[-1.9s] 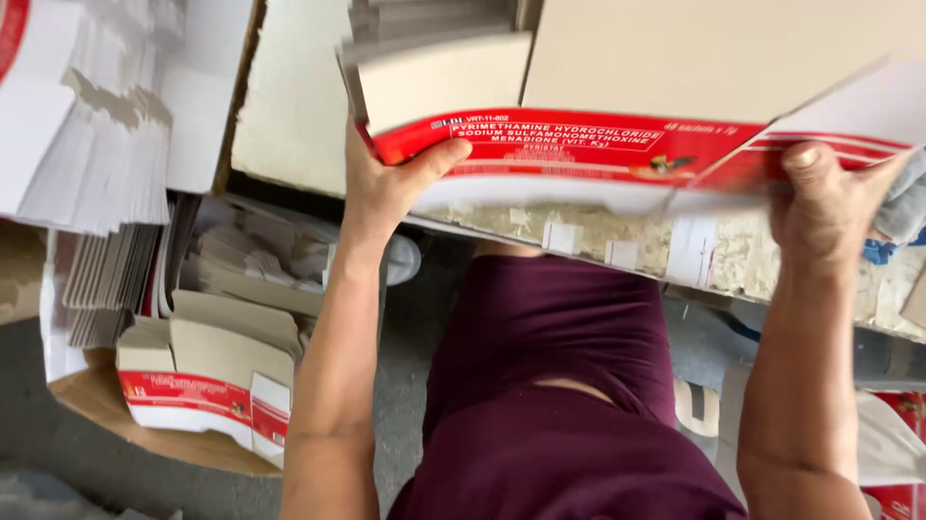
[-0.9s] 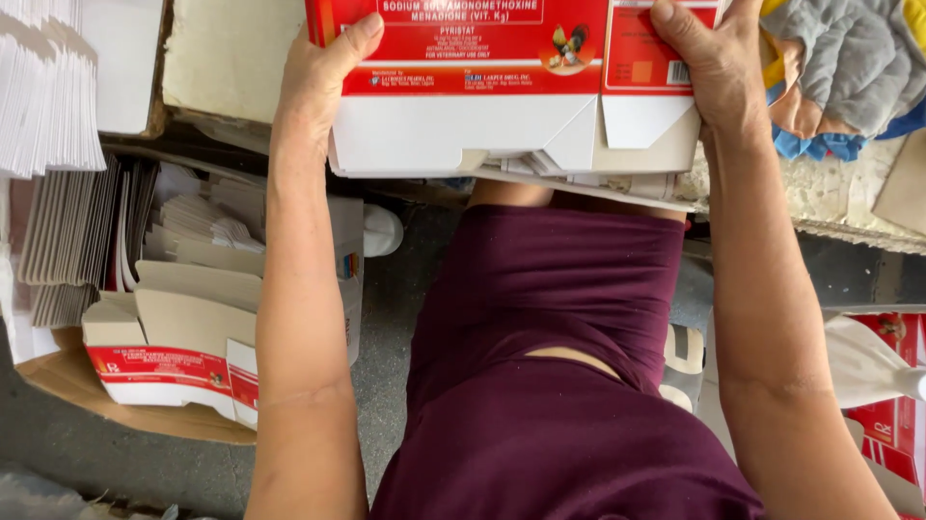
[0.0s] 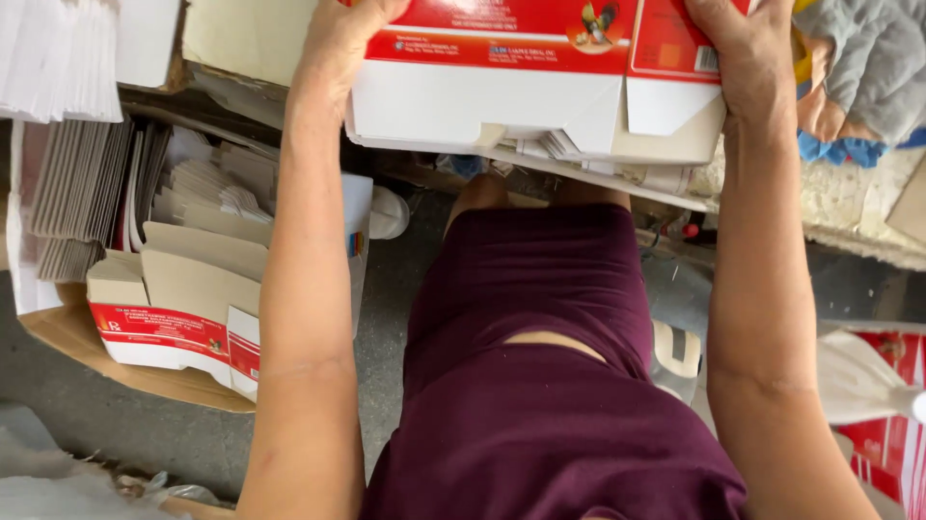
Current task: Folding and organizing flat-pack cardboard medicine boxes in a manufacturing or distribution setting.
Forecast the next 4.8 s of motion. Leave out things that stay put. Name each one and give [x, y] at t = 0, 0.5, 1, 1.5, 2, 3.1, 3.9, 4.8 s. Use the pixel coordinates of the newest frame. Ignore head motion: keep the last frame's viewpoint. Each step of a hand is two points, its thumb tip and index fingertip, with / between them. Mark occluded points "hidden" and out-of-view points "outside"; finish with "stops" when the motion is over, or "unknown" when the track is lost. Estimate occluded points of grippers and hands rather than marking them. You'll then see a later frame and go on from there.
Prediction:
stack of flat red-and-white carton blanks: [543, 43] [540, 104] [366, 169] [308, 172] [249, 146] [309, 200] stops
white wrapped block with red stripe: hidden hidden [104, 6] outside outside [333, 95] stops
small bunch of flat red-and-white carton blanks: [51, 58] [51, 58] [51, 58] [51, 58] [51, 58] [140, 129] [64, 113] [137, 155]
left hand: [408, 3]/outside [383, 162]/[350, 112] [284, 262]/[272, 243] [259, 252]/[264, 235] [221, 245]/[227, 234] [111, 64]/[99, 66] outside/[47, 29] [93, 207]/[118, 220]
right hand: [700, 9]/outside [691, 81]/[737, 3] [433, 98]/outside unknown

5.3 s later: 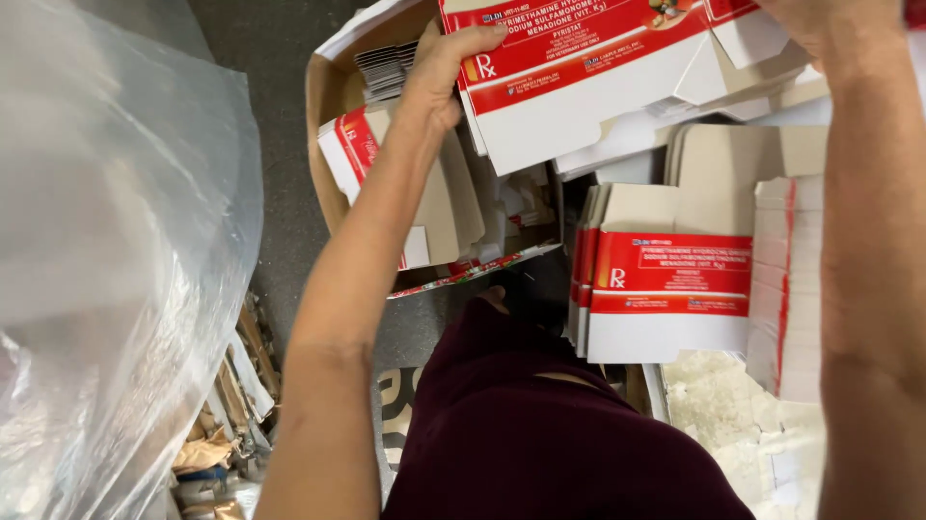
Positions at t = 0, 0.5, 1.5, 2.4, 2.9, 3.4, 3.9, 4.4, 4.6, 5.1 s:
stack of flat red-and-white carton blanks: [683, 263] [683, 263] [683, 263] [683, 263] [683, 263] [683, 263] [639, 257] [569, 173] [530, 121] [523, 52]
white wrapped block with red stripe: [789, 289] [789, 289] [789, 289] [789, 289] [789, 289] [789, 289] [747, 223] [771, 160] [741, 108] [662, 75]
small bunch of flat red-and-white carton blanks: [593, 58] [492, 76] [411, 213] [403, 193] hidden hidden hidden hidden hidden hidden
thick bunch of flat red-and-white carton blanks: [666, 127] [666, 127] [666, 127] [403, 22] [406, 192] [406, 213] [385, 236] stops
left hand: [504, 33]/[486, 10] outside [417, 118]/[414, 94] [314, 14]/outside [331, 157]/[343, 62] [402, 224]/[373, 161] [570, 265]/[547, 232] [474, 155]/[475, 143] [430, 111]/[435, 105] [454, 107]/[404, 81]

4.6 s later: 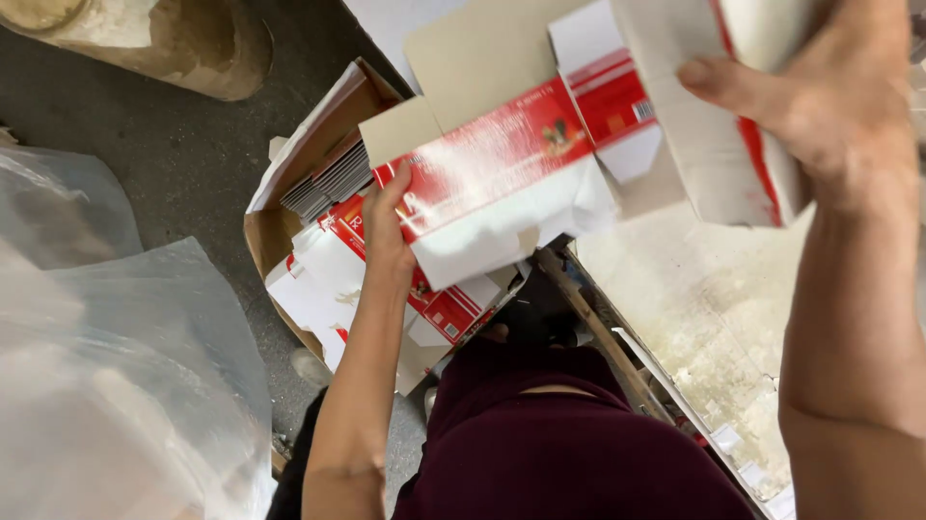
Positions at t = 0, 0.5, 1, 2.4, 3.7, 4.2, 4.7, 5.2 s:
stack of flat red-and-white carton blanks: [506, 152] [480, 88] [480, 97] [501, 83] [466, 97] [480, 97] [644, 164] hidden
white wrapped block with red stripe: [716, 108] [622, 87] [684, 288] [684, 288] [638, 108] [730, 92] [831, 74] hidden
left hand: [408, 165]/[410, 156] [429, 154]/[374, 140] [423, 167]/[383, 141] [380, 146]/[318, 105] [420, 103]/[388, 103] [421, 105]/[402, 91] [689, 230]/[700, 187] [855, 509]/[891, 501]
right hand: [684, 88]/outside [619, 140]/outside [625, 105]/outside [621, 59]/outside [628, 162]/[773, 5] unknown

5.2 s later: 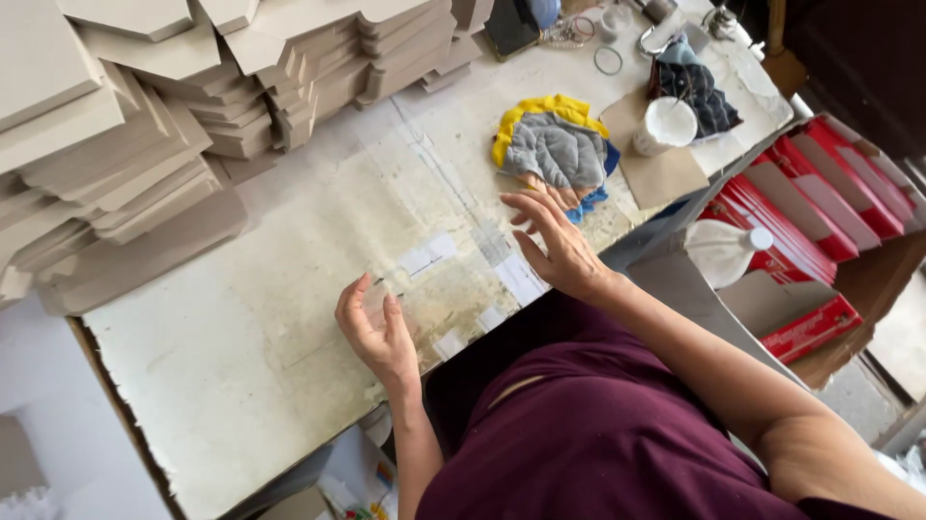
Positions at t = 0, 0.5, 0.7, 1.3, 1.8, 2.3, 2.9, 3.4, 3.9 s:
light blue and dark patchwork rag: [694, 90] [694, 90] [694, 90] [768, 107] [542, 237] [521, 262] [560, 280] [572, 286] [569, 291]
left hand: [389, 297]/[368, 280] [416, 251]/[402, 235] [419, 251]/[408, 239] [528, 249]/[509, 227] [568, 283]/[513, 241] [467, 286]/[469, 262] [560, 288]/[549, 250] [556, 280]/[547, 259] [535, 271]/[542, 265]
right hand: [518, 237]/[507, 196] [759, 104]/[824, 49] [729, 109]/[772, 40] [829, 118]/[858, 101] [559, 259]/[611, 188] [569, 249]/[600, 194] [630, 263]/[556, 233] [661, 270]/[565, 270] [642, 245]/[554, 256]

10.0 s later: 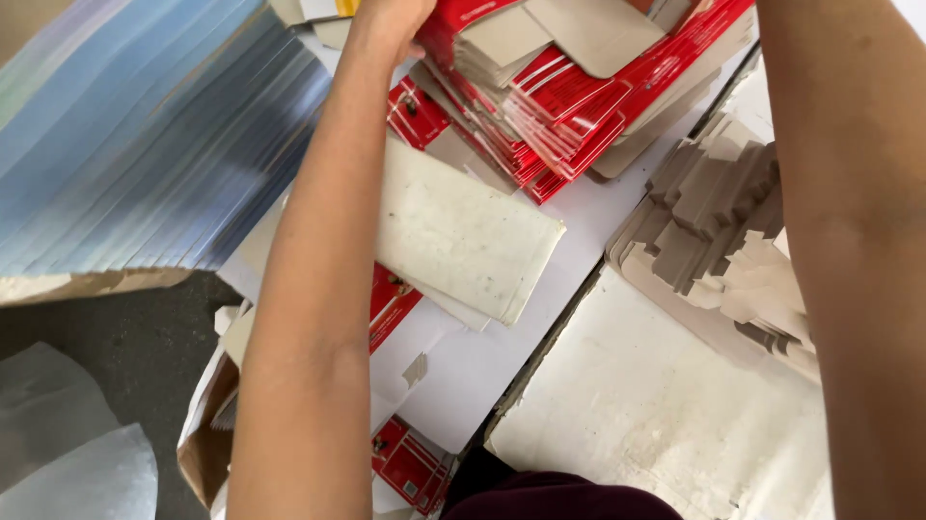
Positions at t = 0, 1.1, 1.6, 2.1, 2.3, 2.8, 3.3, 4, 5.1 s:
red wrapped block with tape patches: hidden [917, 232] [794, 201] hidden hidden hidden hidden hidden hidden
bundle of folded red-and-white cartons: [564, 58] [564, 58] [564, 58] [672, 318] [746, 496] [752, 455] [759, 459] [758, 445] [715, 439]
right hand: [836, 87]/[860, 8] [910, 241]/outside unknown

